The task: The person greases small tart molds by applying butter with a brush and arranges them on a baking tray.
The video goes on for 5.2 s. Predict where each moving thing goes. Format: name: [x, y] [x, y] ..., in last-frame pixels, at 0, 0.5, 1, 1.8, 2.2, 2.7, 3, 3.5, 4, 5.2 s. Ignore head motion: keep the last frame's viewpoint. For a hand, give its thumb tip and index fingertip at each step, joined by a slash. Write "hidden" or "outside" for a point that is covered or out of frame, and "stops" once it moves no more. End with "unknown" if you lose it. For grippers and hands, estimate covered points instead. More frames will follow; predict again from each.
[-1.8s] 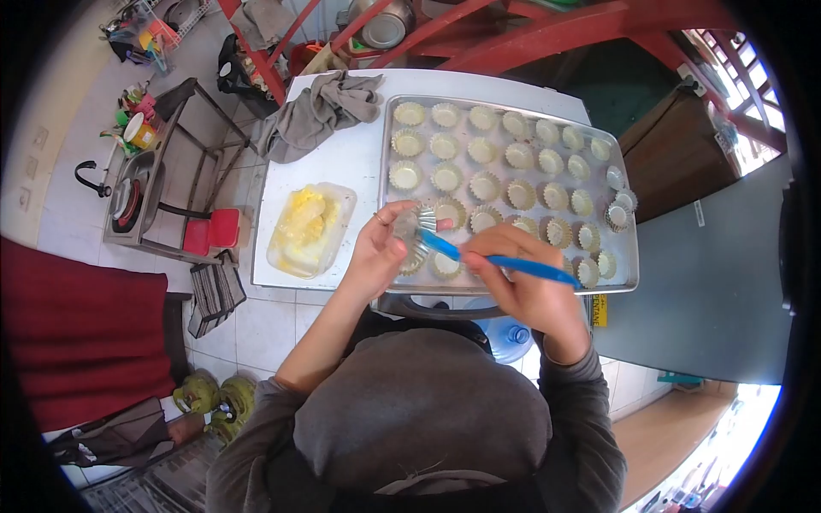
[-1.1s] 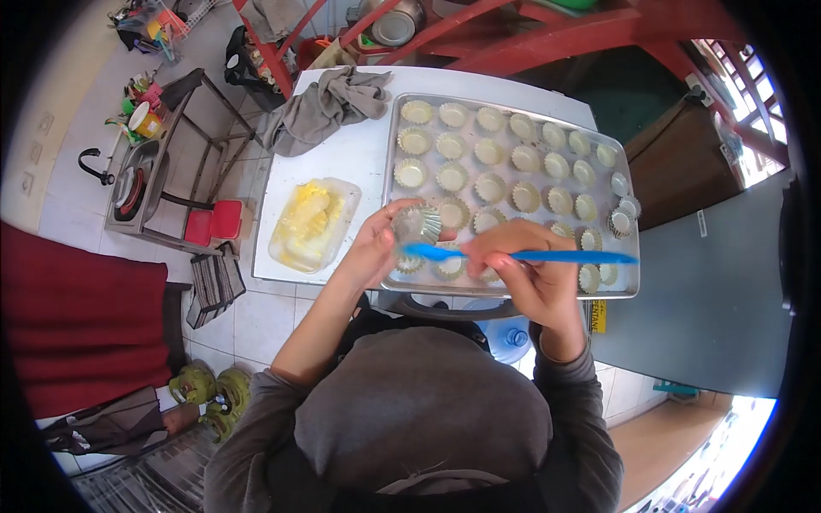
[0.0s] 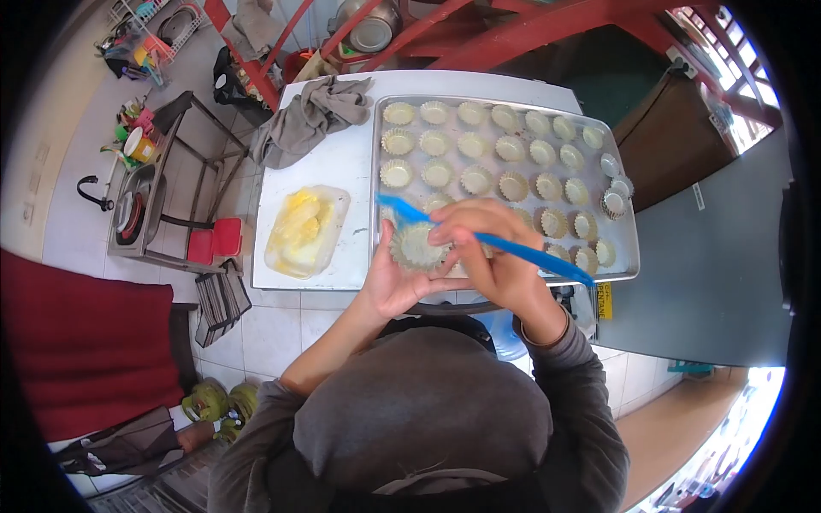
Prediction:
blue silicone pastry brush: [488, 239] [526, 249] [535, 275] [570, 258] [664, 323] [666, 346] [664, 345] [663, 343] [660, 335] [270, 189]
fluted metal tart mold: [419, 246] [423, 244] [443, 223] [494, 231] [572, 237] [616, 228] [625, 244] [620, 236] [620, 236] hidden
fluted metal tart mold: [613, 203] [613, 203] [613, 203] [613, 203] [613, 203] [613, 203] [613, 203] [618, 208] [616, 189] [263, 268]
clear plastic tub of butter: [307, 231] [307, 231] [307, 231] [307, 231] [307, 231] [307, 231] [307, 231] [307, 231] [307, 231] [289, 233]
left hand: [377, 216]/[440, 219] [369, 218]/[448, 219] [410, 222]/[452, 205] [488, 220]/[503, 216] [576, 220]/[576, 226] [628, 217]/[625, 226] [636, 235]/[626, 240] [633, 223]/[640, 203] [629, 204]/[630, 170] [256, 279]/[235, 246]
right hand: [450, 238]/[447, 226] [482, 246]/[476, 234] [502, 272]/[499, 268] [551, 245]/[557, 237] [664, 313]/[659, 305] [672, 341]/[663, 337] [669, 341]/[661, 337] [668, 340]/[660, 335] [667, 332]/[658, 328] [269, 196]/[268, 193]

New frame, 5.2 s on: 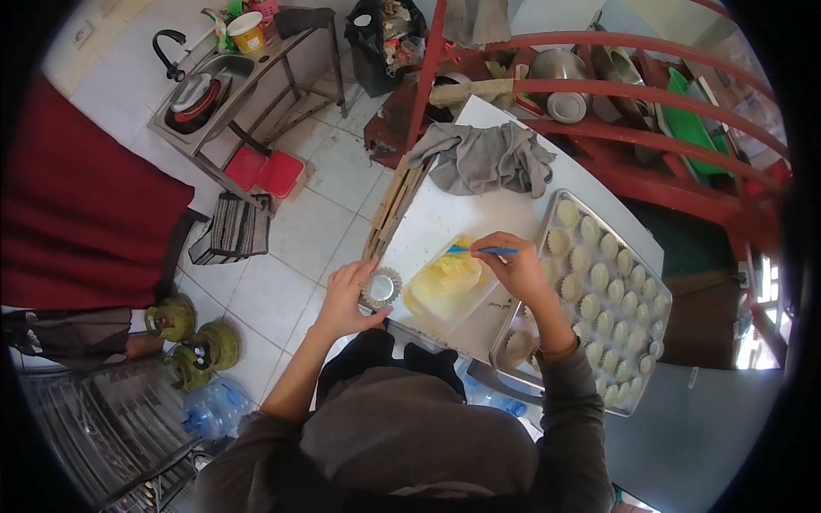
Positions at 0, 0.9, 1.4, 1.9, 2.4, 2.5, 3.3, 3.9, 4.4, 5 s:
blue silicone pastry brush: [482, 250] [537, 241] [528, 290] [519, 324] [513, 344] [530, 342] [548, 358] [583, 361] [605, 345] [574, 368]
fluted metal tart mold: [380, 287] [381, 274] [440, 280] [452, 283] [458, 280] [459, 287] [466, 287] [487, 296] [488, 301] [481, 305]
clear plastic tub of butter: [450, 285] [478, 279] [487, 276] stops
left hand: [386, 310]/[379, 263] [385, 295]/[372, 258] [446, 310]/[447, 264] [455, 308]/[461, 265] [457, 310]/[467, 267] [461, 314]/[472, 272] [473, 324]/[478, 274] [504, 333]/[506, 295] [504, 338]/[518, 302] [476, 310]/[511, 294]
right hand: [477, 256]/[476, 252] [544, 235]/[538, 236] [531, 288]/[534, 277] [505, 324]/[512, 319] [501, 341]/[507, 333] [503, 333]/[512, 326] [532, 350]/[544, 347] [560, 351]/[569, 349] [584, 340]/[591, 335] [553, 362]/[561, 356]

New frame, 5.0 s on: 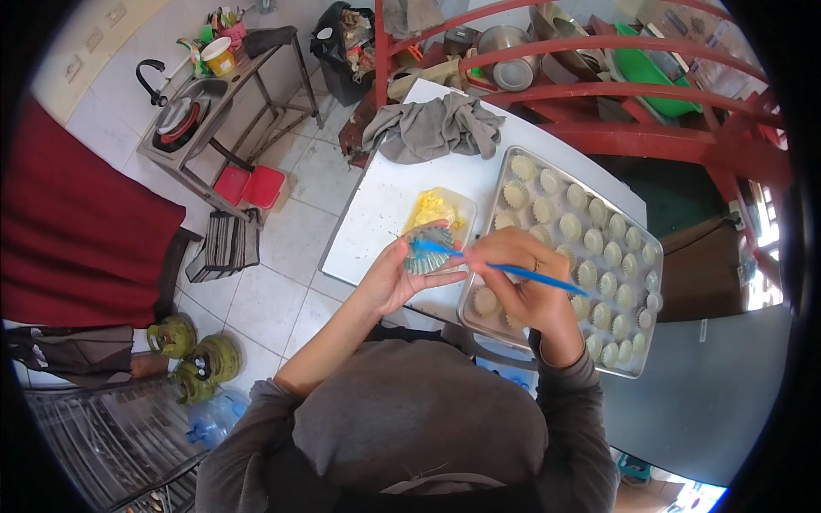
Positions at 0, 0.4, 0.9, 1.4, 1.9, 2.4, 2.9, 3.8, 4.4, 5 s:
blue silicone pastry brush: [500, 267] [493, 269] [494, 287] [516, 254] [517, 273] [522, 276] [505, 299] [562, 272] [559, 274] [504, 310]
fluted metal tart mold: [427, 250] [423, 247] [426, 244] [421, 240] [428, 265] [434, 278] [438, 261] [445, 268] [444, 276] [440, 266]
left hand: [396, 230]/[444, 224] [393, 222]/[438, 226] [395, 222]/[440, 225] [383, 224]/[433, 221] [409, 285]/[436, 229] [416, 284]/[449, 249] [422, 268]/[440, 233] [429, 310]/[456, 243] [430, 318]/[453, 251] [429, 285]/[435, 234]
right hand: [476, 265]/[477, 251] [473, 267]/[471, 255] [479, 278]/[477, 266] [490, 253]/[498, 241] [506, 274]/[513, 266] [501, 278]/[504, 269] [488, 292]/[491, 284] [541, 281]/[540, 274] [548, 270]/[545, 260] [501, 299]/[507, 296]

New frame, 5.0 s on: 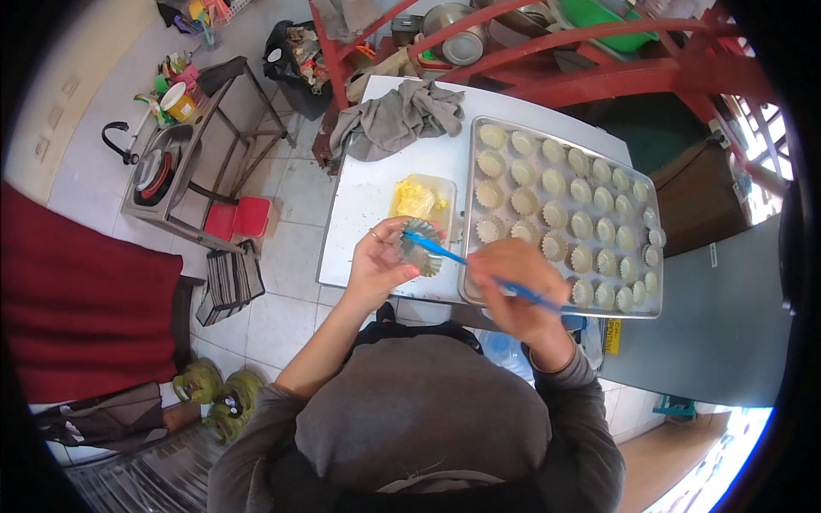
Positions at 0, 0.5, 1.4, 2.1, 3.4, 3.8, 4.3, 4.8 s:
blue silicone pastry brush: [488, 274] [520, 292] [686, 318] [689, 378] [684, 369] [700, 341] [695, 367] [690, 372]
fluted metal tart mold: [421, 248] [431, 248] [599, 285] [643, 230] hidden [641, 228] stops
fluted metal tart mold: hidden [657, 238] [657, 238] [657, 238] [668, 243] [627, 192] hidden hidden
left hand: [415, 269]/[411, 219] [412, 263]/[437, 217] [606, 294]/[611, 266] [639, 236]/[653, 220] [667, 254]/[673, 231] [636, 215]/[637, 180] [650, 277]/[660, 257] [642, 282]/[654, 263]
right hand: [483, 265]/[486, 259] [498, 284]/[509, 276] [681, 312]/[688, 310] [691, 377]/[692, 375] [686, 367]/[685, 366] [703, 342]/[702, 340] [700, 367]/[699, 366] [695, 375]/[694, 373]

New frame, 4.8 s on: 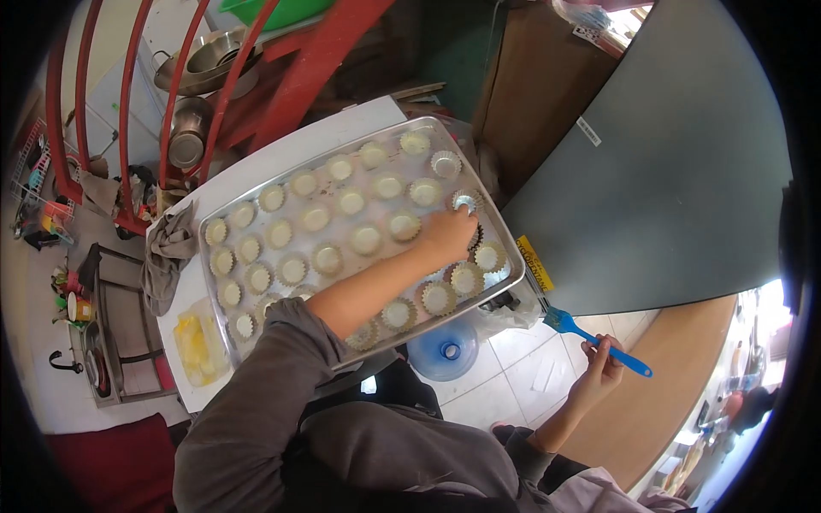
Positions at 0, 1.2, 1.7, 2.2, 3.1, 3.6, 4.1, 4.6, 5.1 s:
blue silicone pastry brush: [597, 342] [572, 342] [603, 367] [410, 279] [170, 322] [176, 317] [131, 391] stops
dark-rimmed fluted tart mold: [471, 233] hidden hidden [174, 398] hidden hidden hidden hidden hidden
fluted metal tart mold: [466, 201] [466, 201] [470, 193] [186, 378] [189, 384] [184, 383] [156, 393] [170, 382] [157, 381]
clear plastic tub of butter: [201, 345] [201, 345] [201, 345] [201, 345] [193, 348] [190, 347] [144, 373] stops
left hand: [463, 256]/[470, 221] [246, 242]/[236, 211] [475, 218]/[477, 190] [196, 401]/[168, 357] [198, 398]/[173, 378] [191, 396]/[170, 382] [159, 415]/[140, 381] [145, 380]/[155, 363] [135, 391]/[153, 368]
right hand: [608, 343]/[606, 338] [580, 340]/[581, 334] [612, 365]/[610, 363] [435, 277]/[423, 270] [164, 321]/[171, 317] [174, 308]/[177, 309] [131, 391]/[131, 390] stops

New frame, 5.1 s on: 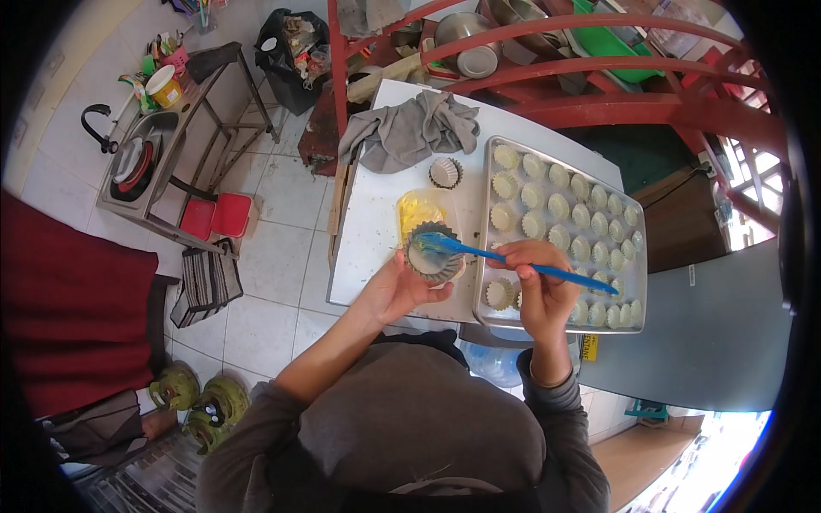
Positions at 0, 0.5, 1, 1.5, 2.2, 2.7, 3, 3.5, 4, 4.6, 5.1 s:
blue silicone pastry brush: [517, 262] [531, 276] [503, 311] [477, 289] [454, 281] [451, 200] [455, 198] [483, 239] [494, 279] [547, 281] [591, 277]
fluted metal tart mold: [434, 253] [439, 255] [431, 256] [403, 253] [384, 243] [344, 247] [349, 247] [406, 236] [426, 252] [485, 260] [536, 275]
left hand: [392, 245]/[440, 234] [412, 258]/[443, 227] [400, 261]/[438, 225] [372, 253]/[412, 229] [355, 248]/[390, 228] [329, 257]/[343, 234] [332, 256]/[349, 233] [383, 239]/[409, 220] [392, 253]/[430, 236] [449, 264]/[477, 242] [494, 273]/[510, 248]
right hand: [515, 263]/[511, 257] [513, 284]/[516, 276] [485, 300]/[487, 295] [457, 286]/[457, 277] [434, 283]/[434, 275] [448, 205]/[452, 203] [456, 198]/[458, 198] [474, 236]/[477, 229] [475, 280]/[479, 272] [530, 278]/[527, 274] [583, 278]/[581, 271]

